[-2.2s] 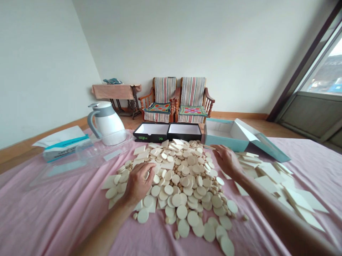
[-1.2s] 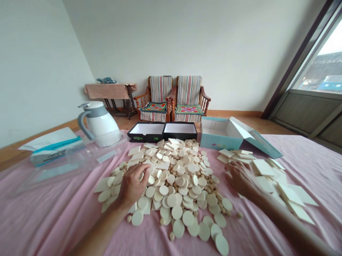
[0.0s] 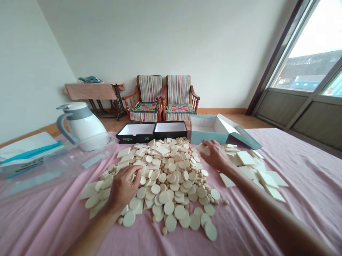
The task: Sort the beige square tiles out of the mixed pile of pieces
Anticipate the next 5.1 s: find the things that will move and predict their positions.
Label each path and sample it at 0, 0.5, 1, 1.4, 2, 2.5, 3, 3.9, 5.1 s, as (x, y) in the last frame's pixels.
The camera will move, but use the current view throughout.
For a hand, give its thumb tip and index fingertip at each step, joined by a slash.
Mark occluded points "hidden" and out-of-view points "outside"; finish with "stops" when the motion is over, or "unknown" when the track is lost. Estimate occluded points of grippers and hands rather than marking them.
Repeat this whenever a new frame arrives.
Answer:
beige square tile: (204, 149) (211, 148) (213, 148) (213, 148) (213, 148) hidden hidden hidden hidden
beige square tile: (162, 150) (162, 150) (160, 151) (225, 151) hidden hidden hidden hidden hidden
beige square tile: hidden hidden hidden hidden (159, 152) (193, 147) (213, 148) hidden hidden
right hand: (201, 152)/(202, 146) (206, 148)/(205, 144) (161, 155)/(165, 150) (222, 152)/(226, 147) (161, 156)/(160, 150) (198, 150)/(193, 148) (212, 149)/(211, 145) (166, 144)/(167, 141) (210, 155)/(207, 149)

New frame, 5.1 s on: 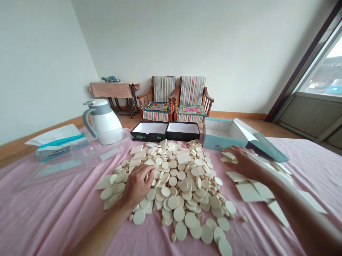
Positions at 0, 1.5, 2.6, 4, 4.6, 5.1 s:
beige square tile: (184, 158) (187, 153) (261, 167) hidden hidden hidden
right hand: (225, 161)/(223, 155) (187, 155)/(185, 151) (263, 158)/(260, 154) unknown

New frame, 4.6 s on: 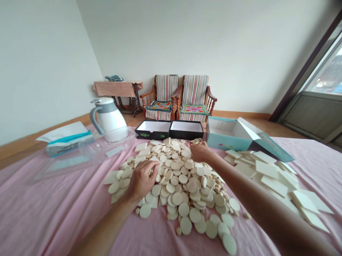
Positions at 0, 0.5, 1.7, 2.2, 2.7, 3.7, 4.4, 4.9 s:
right hand: (193, 156)/(191, 153) (192, 155)/(191, 154) (189, 151)/(189, 150) (203, 145)/(202, 146) unknown

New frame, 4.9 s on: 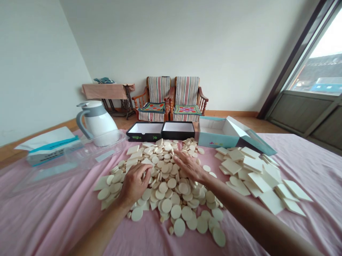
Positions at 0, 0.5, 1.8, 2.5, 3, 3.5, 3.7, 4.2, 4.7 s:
mixed pile of wooden pieces: (165, 181) (166, 180) (165, 182) (169, 187) (168, 182) (162, 184) (163, 185) (161, 187) (161, 187)
left hand: (149, 170)/(153, 168) (149, 170)/(153, 168) (149, 170)/(153, 168) (210, 227)/(208, 209) (241, 216)/(238, 213) (207, 190)/(208, 190) (191, 177)/(191, 176) (165, 160)/(166, 155) (131, 176)/(133, 167)
right hand: (177, 155)/(174, 152) (192, 145)/(192, 152) (180, 143)/(181, 145) (207, 158)/(201, 162) (229, 151)/(218, 157) (207, 163)/(203, 174) (200, 161)/(194, 166) (172, 155)/(166, 160) (204, 179)/(199, 176)

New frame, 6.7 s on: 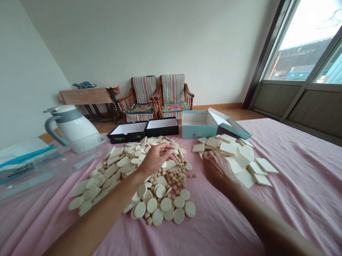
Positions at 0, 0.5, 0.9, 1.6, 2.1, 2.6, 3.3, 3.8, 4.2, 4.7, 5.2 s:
beige square tile: (169, 164) (169, 164) (169, 163) (188, 151) hidden hidden hidden hidden hidden hidden hidden
beige square tile: hidden hidden hidden (172, 166) (172, 166) (172, 165) (179, 153) (202, 155) hidden hidden hidden
left hand: (174, 149)/(174, 149) (131, 166)/(134, 162) (135, 171)/(139, 167) stops
right hand: (208, 164)/(204, 164) (201, 165)/(198, 165) (175, 164)/(167, 161) (192, 156)/(190, 147) (183, 163)/(177, 165) (177, 171)/(179, 165) (184, 150)/(181, 144) (201, 145)/(200, 147) (189, 162)/(185, 164) (189, 161)/(186, 164) (194, 150)/(190, 147)

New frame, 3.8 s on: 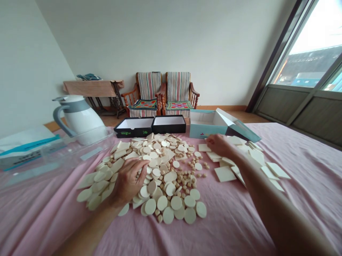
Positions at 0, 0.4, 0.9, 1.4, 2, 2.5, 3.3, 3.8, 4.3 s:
right hand: (211, 144)/(209, 147) (198, 161)/(193, 163) (199, 160)/(195, 163) (203, 149)/(198, 146) (191, 157)/(185, 156) (187, 160)/(180, 150) (207, 139)/(206, 133) (172, 161)/(167, 151) (173, 152)/(170, 148)

